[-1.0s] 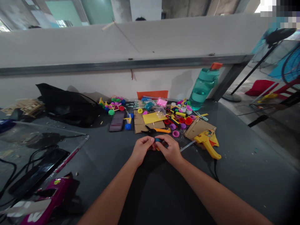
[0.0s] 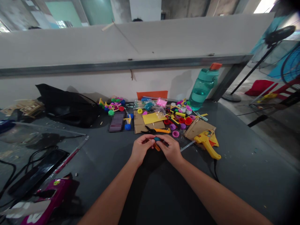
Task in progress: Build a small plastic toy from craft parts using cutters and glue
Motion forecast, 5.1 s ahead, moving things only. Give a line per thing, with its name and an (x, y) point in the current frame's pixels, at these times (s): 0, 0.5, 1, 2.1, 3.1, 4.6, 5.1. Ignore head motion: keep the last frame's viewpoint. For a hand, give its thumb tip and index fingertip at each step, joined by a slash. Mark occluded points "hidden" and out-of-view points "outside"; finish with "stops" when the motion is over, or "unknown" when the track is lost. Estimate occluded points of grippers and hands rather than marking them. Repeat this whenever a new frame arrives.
left hand: (155, 141)/(154, 137) (155, 141)/(153, 138) (154, 139)/(153, 137) (155, 140)/(156, 144) (154, 139)/(155, 141) stops

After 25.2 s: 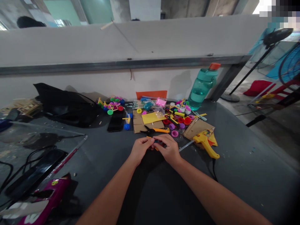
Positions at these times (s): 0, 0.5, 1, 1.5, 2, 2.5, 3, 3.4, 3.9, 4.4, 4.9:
left hand: (154, 139)/(155, 145) (155, 140)/(155, 144) (153, 139)/(155, 143) (154, 139)/(155, 144) (151, 136)/(154, 139) (158, 141)/(159, 145) (159, 143)/(160, 145) (159, 143)/(160, 145) (159, 142)/(159, 142) stops

